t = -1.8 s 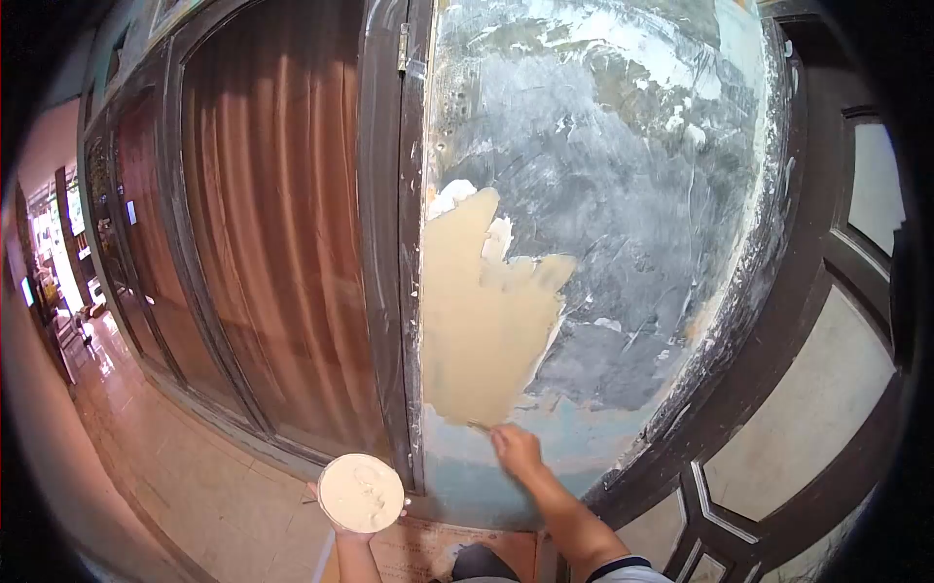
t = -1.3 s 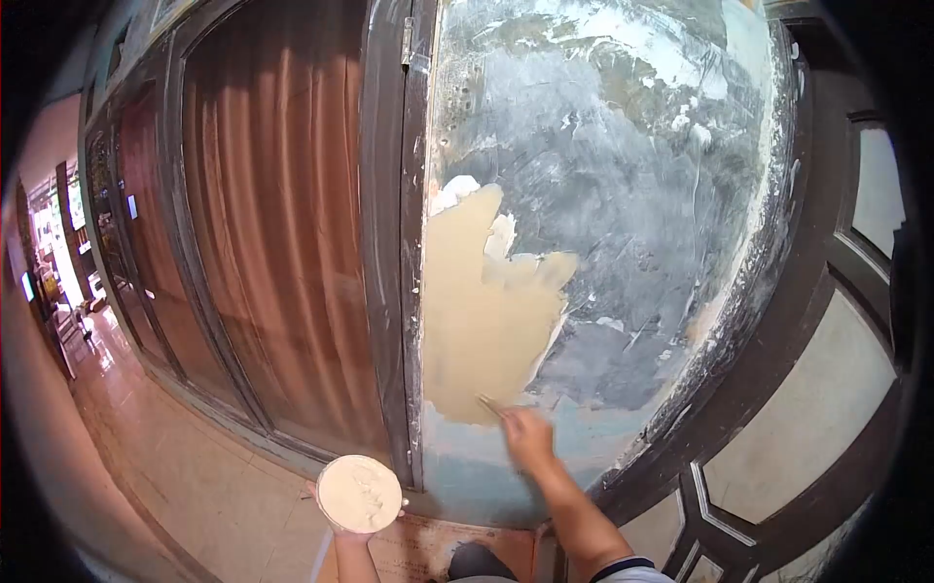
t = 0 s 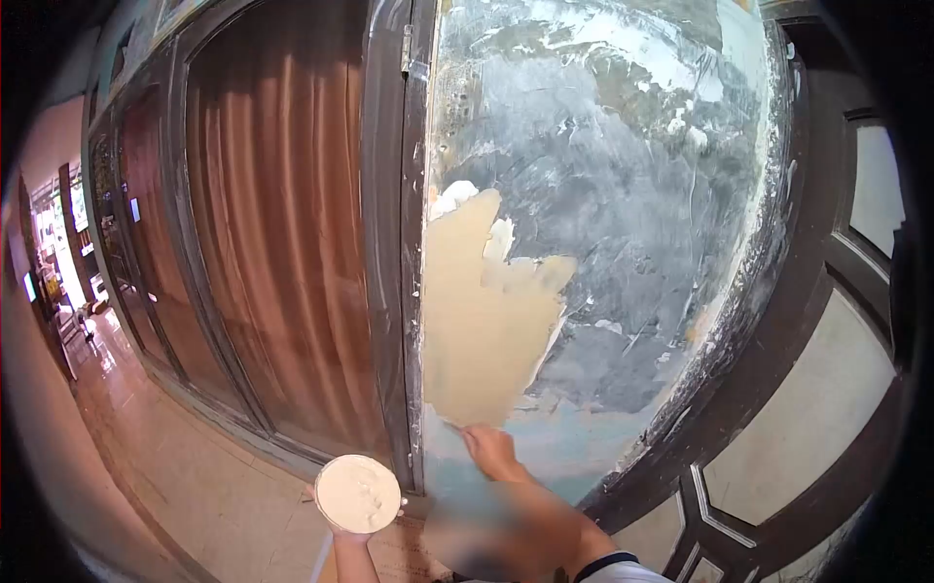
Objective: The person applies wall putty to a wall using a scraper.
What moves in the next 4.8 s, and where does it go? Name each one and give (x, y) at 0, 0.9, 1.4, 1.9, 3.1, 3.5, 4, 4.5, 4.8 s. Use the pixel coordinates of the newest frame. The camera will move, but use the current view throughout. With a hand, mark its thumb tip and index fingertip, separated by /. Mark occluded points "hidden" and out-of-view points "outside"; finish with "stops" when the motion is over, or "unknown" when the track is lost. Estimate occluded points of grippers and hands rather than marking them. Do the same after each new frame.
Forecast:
round tub of beige putty: (358, 494) (362, 491) (374, 485) (366, 486) (377, 487) (413, 438) (424, 425) (431, 425) (436, 427)
pink plastic putty scraper: (457, 429) (494, 401) (489, 434) (543, 388) (525, 388) (525, 388) (508, 415) (505, 424) (500, 425)
left hand: (305, 484)/(353, 461) (310, 481)/(359, 458) (320, 472)/(377, 454) (315, 476)/(366, 456) (320, 474)/(377, 452) (351, 419)/(429, 404) (357, 404)/(426, 387) (371, 401)/(436, 388) (378, 401)/(444, 390)
right hand: (464, 433)/(467, 431) (506, 407)/(509, 403) (496, 437)/(497, 434) (554, 397)/(555, 392) (538, 394)/(539, 390) (548, 407)/(539, 392) (531, 445)/(511, 431) (522, 454)/(507, 439) (520, 453)/(509, 437)

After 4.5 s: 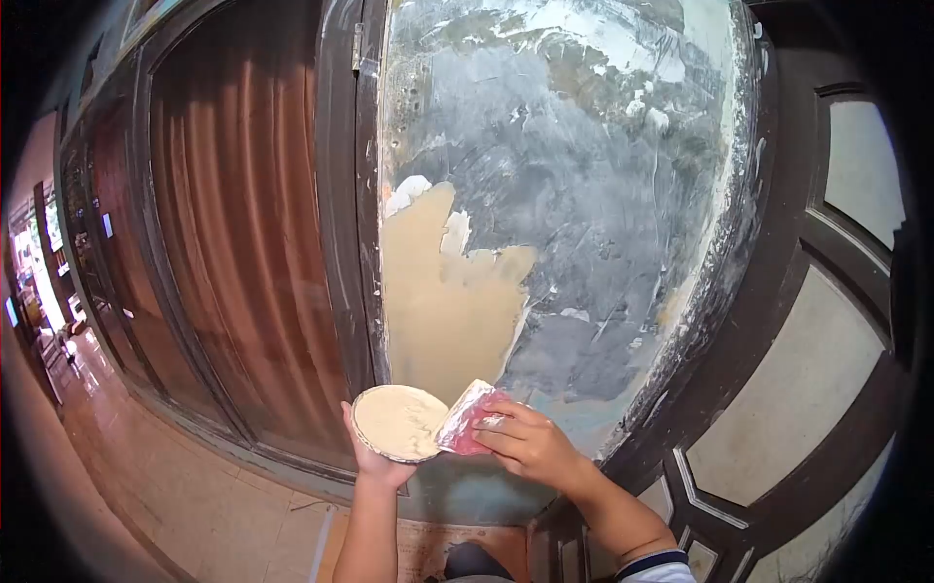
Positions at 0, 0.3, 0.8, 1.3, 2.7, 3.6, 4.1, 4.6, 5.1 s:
round tub of beige putty: (400, 424) (405, 425) (366, 468) (343, 479) (335, 493) (327, 490) (331, 490) (340, 490) (345, 488)
pink plastic putty scraper: (471, 420) (467, 420) (498, 405) (496, 411) (497, 394) (459, 412) (481, 421) stops
left hand: (338, 403)/(402, 387) (346, 403)/(411, 389) (312, 454)/(373, 436) (288, 468)/(346, 445) (280, 484)/(329, 458) (272, 484)/(326, 455) (276, 484)/(328, 457) (284, 481)/(335, 454) (290, 477)/(345, 454)
right hand: (491, 449)/(474, 435) (490, 448)/(476, 433) (515, 413)/(513, 406) (506, 416)/(506, 413) (509, 405)/(509, 399) (467, 417)/(468, 416) (491, 426)/(492, 423) (488, 420)/(488, 418) (489, 428)/(490, 423)

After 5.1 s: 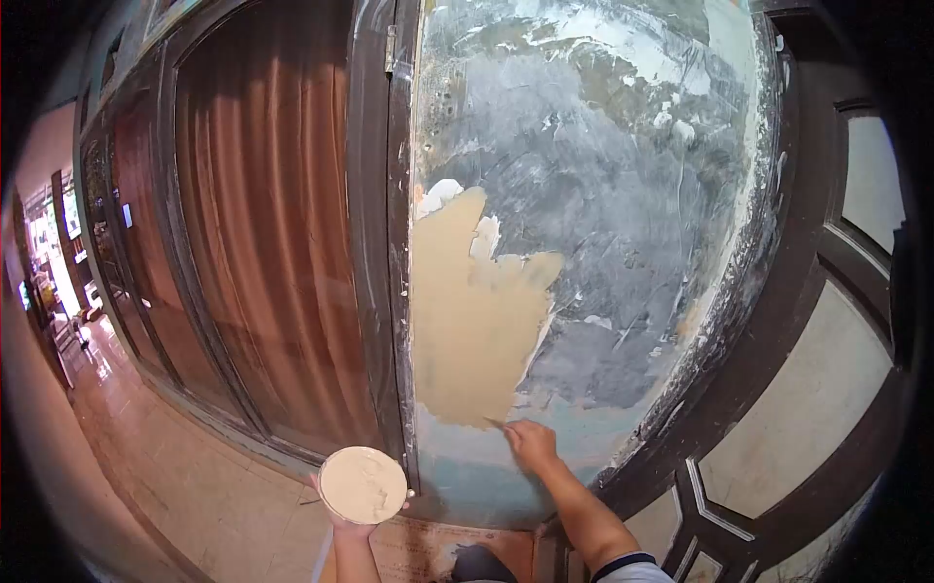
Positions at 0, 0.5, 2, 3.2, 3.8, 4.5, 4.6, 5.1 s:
round tub of beige putty: (362, 485) (372, 482) (443, 419) (409, 453) (402, 458) (396, 467) (400, 462) (428, 425)
pink plastic putty scraper: (498, 423) (493, 423) (504, 413) (532, 393) (506, 431) (510, 415) (532, 387) (518, 414)
left hand: (308, 472)/(364, 451) (318, 467)/(379, 449) (378, 392)/(457, 381) (353, 435)/(420, 421) (344, 444)/(409, 427) (337, 453)/(406, 435) (342, 445)/(410, 430) (366, 402)/(438, 388)
right hand: (508, 431)/(508, 426) (504, 422)/(505, 420) (528, 431)/(516, 416) (546, 396)/(547, 393) (518, 429)/(519, 427) (520, 420)/(521, 417) (545, 397)/(545, 393) (543, 442)/(527, 427)

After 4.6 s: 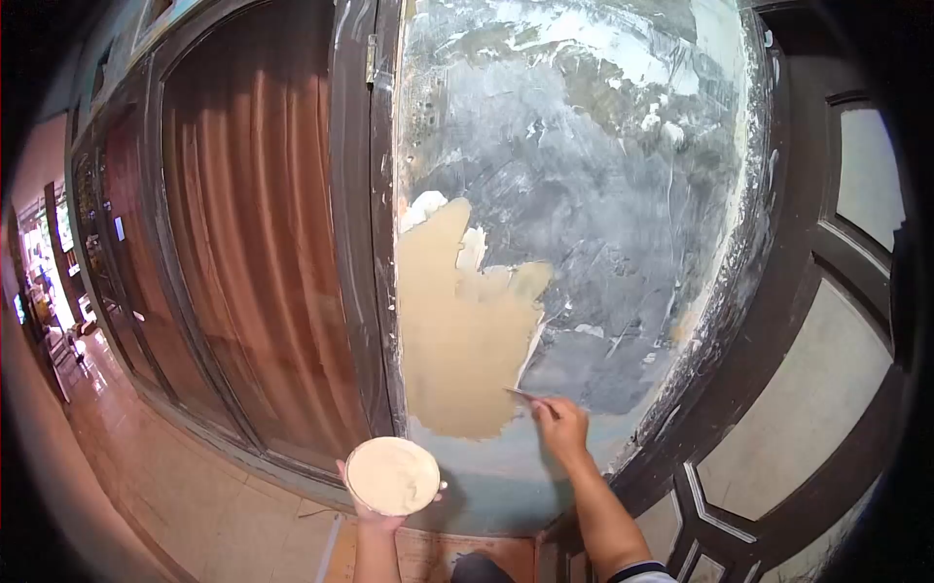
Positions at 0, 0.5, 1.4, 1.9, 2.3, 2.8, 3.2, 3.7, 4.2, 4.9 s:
round tub of beige putty: (393, 477) (419, 440) (435, 442) (412, 461) (401, 461) (400, 462) (393, 467) (388, 470) (384, 474) (384, 479)
pink plastic putty scraper: (524, 398) (509, 428) (498, 448) (530, 413) (527, 409) (515, 418) (513, 422) (504, 430) (506, 428) (516, 403)
left hand: (334, 461)/(401, 444) (355, 418)/(427, 402) (375, 417)/(438, 407) (352, 439)/(426, 426) (340, 443)/(410, 427) (340, 443)/(411, 430) (333, 450)/(402, 433) (329, 453)/(398, 435) (323, 459)/(392, 441) (318, 464)/(390, 441)
right hand: (538, 407)/(538, 403) (535, 455)/(518, 441) (522, 469)/(511, 454) (545, 415)/(549, 410) (541, 407)/(545, 403) (529, 417)/(531, 415) (529, 424)/(532, 421) (519, 429)/(522, 426) (520, 431)/(521, 428) (532, 408)/(532, 407)

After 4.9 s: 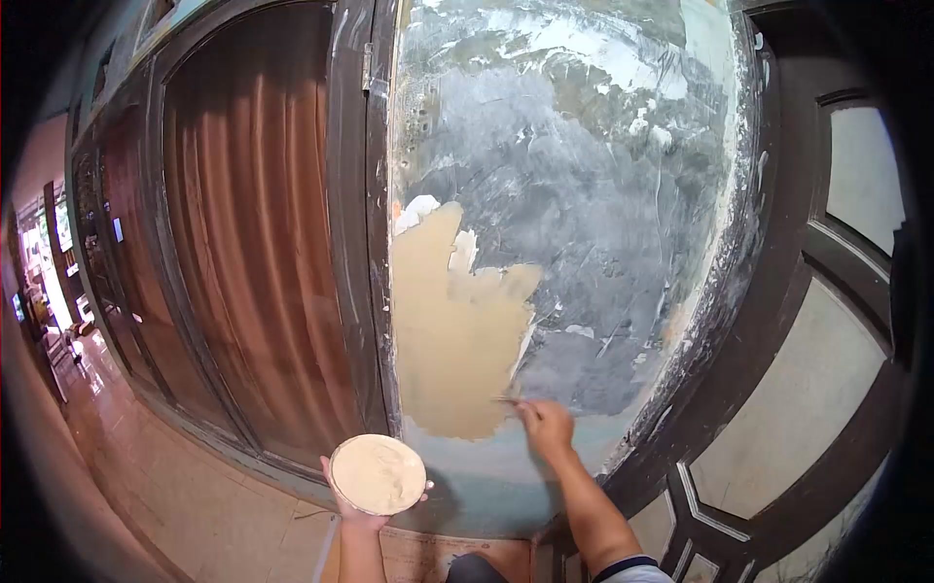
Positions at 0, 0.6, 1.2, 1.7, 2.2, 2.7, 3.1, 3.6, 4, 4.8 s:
round tub of beige putty: (378, 475) (381, 475) (416, 450) (429, 452) (441, 461) (427, 479) (402, 479) (373, 486) (386, 492) (398, 475)
pink plastic putty scraper: (508, 402) (544, 378) (498, 432) (500, 443) (516, 429) (528, 392) (531, 391) (510, 419) (510, 418) (538, 380)
left hand: (313, 461)/(384, 439) (318, 458)/(389, 440) (352, 425)/(426, 412) (367, 425)/(442, 415) (375, 437)/(455, 423) (362, 464)/(432, 439) (336, 463)/(411, 441) (313, 465)/(381, 448) (320, 476)/(392, 450) (334, 456)/(407, 435)
right hand: (524, 408)/(525, 407) (554, 388)/(555, 384) (518, 457)/(506, 444) (520, 467)/(509, 454) (540, 438)/(540, 431) (541, 394)/(542, 391) (545, 392)/(544, 389) (522, 418)/(524, 414) (522, 419)/(523, 415) (556, 382)/(557, 378)

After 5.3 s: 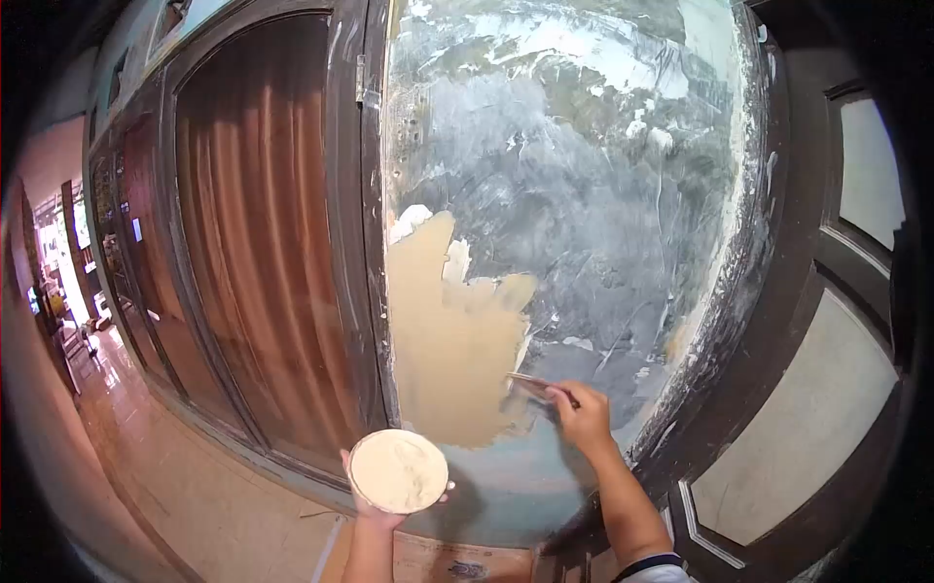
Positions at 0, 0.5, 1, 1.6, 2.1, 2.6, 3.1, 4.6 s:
round tub of beige putty: (398, 471) (427, 445) (437, 444) (445, 457) (409, 470) (400, 475) (396, 478) (395, 482)
pink plastic putty scraper: (533, 385) (511, 424) (509, 429) (516, 414) (522, 408) (523, 400) (511, 422) (499, 440)
left hand: (337, 448)/(409, 433) (362, 420)/(438, 408) (374, 416)/(453, 407) (377, 427)/(462, 418) (350, 446)/(422, 434) (339, 454)/(412, 440) (335, 459)/(407, 444) (337, 463)/(407, 449)
right hand: (553, 391)/(552, 385) (538, 456)/(517, 444) (534, 456)/(515, 446) (541, 428)/(537, 419) (532, 411)/(535, 406) (536, 402)/(538, 398) (525, 418)/(527, 412) (512, 440)/(512, 436)

